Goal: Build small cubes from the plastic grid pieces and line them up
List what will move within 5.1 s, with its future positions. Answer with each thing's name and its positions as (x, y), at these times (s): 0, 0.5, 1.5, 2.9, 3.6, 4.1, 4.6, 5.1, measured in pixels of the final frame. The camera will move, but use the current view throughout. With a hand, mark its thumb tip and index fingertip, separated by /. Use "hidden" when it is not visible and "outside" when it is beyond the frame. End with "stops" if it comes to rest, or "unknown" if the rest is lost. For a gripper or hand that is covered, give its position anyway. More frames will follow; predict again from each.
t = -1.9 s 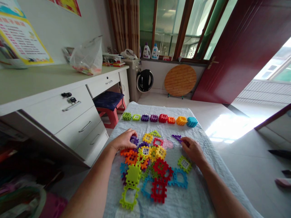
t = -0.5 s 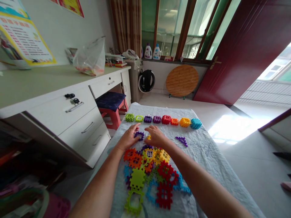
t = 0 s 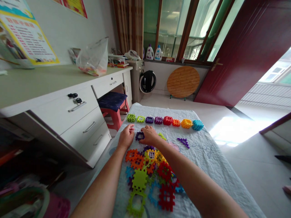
dark purple square grid piece: (140, 136) (149, 118) stops
lime green square grid piece: (140, 180) (140, 180) (140, 180) (158, 152) (162, 145) stops
blue square frame piece: (155, 194) (155, 194) (155, 194) hidden hidden hidden (177, 179) (177, 173)
blue arch frame piece: (187, 184) (187, 184) (187, 184) (187, 184) (187, 184) (188, 188) (189, 183) (196, 176)
orange square grid piece: hidden hidden hidden (142, 152) (146, 147) stops
right hand: (139, 142)/(141, 133) (149, 122)/(150, 115) (154, 122)/(156, 112) (132, 189)/(130, 177) outside/(151, 190) (169, 170)/(165, 155) (186, 191)/(183, 159) (186, 163)/(185, 152)

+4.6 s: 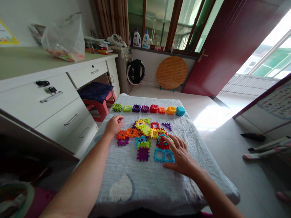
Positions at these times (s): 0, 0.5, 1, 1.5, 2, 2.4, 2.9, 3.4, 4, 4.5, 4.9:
red square grid pieces: (163, 140) (163, 140) hidden hidden hidden (164, 130) (175, 131) (174, 131) (174, 131) (170, 120) (156, 105)
blue arch frame piece: (169, 157) (175, 151) stops
right hand: (165, 163)/(164, 138) (167, 142)/(167, 133) (175, 135)/(170, 133) (162, 135)/(160, 125) (163, 128)/(160, 126) (165, 131)/(161, 128) (179, 127)/(177, 126) (172, 134)/(174, 127) (172, 136)/(173, 128) (169, 125)/(169, 118) (156, 108)/(157, 104)

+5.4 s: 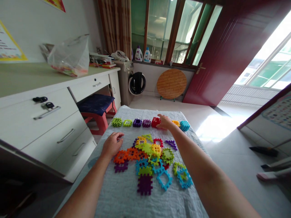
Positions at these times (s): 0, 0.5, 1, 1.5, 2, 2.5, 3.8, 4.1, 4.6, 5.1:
lime green square grid piece: (147, 148) (147, 148) (147, 148) (147, 148) (147, 148) (154, 147) (158, 147) (157, 147) (166, 137) (159, 134)
right hand: (157, 127)/(157, 116) (160, 125)/(157, 116) (160, 125)/(159, 115) (157, 157)/(154, 145) (161, 160)/(154, 146) (151, 151)/(152, 142) (156, 153)/(155, 140) (155, 152)/(155, 140) (164, 142)/(165, 132) (158, 137)/(159, 131)

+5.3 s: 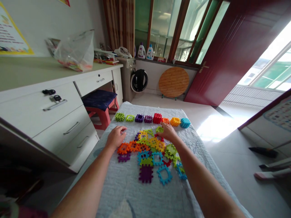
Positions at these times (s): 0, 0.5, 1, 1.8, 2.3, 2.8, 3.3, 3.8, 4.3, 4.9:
lime green square grid piece: (160, 130) (160, 130) (146, 120) (129, 117) stops
right hand: (158, 133)/(160, 126) (159, 133)/(159, 126) (145, 124)/(145, 114) (129, 120)/(129, 110) (143, 134)/(143, 129) (151, 146)/(144, 145) (143, 143)/(136, 137) (140, 141)/(138, 131) (144, 155)/(139, 146) (141, 142)/(140, 136)

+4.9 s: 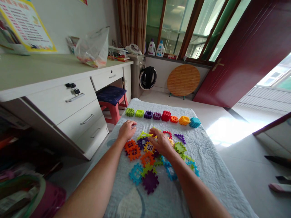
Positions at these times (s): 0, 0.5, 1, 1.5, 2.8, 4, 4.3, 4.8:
yellow square grid pieces: (153, 136) (155, 133) (150, 147) (151, 144) (162, 140) (165, 139) stops
right hand: (151, 138)/(150, 131) (156, 138)/(155, 129) (149, 153)/(147, 139) (152, 150)/(147, 138) (161, 144)/(161, 135) (165, 144)/(164, 133) (166, 145)/(167, 132) (171, 147)/(171, 138)

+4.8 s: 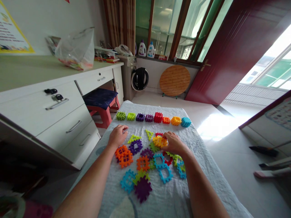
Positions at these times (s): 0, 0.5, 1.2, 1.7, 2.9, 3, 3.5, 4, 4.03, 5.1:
yellow square grid pieces: (159, 141) (159, 141) (159, 140) (177, 121) stops
right hand: (163, 149)/(163, 140) (159, 147)/(160, 139) (159, 147)/(161, 139) (176, 126)/(177, 119) (178, 125)/(177, 118) (177, 124)/(176, 118) (176, 126)/(175, 114) (163, 148)/(161, 140) (163, 147)/(161, 140) (162, 137)/(160, 135)

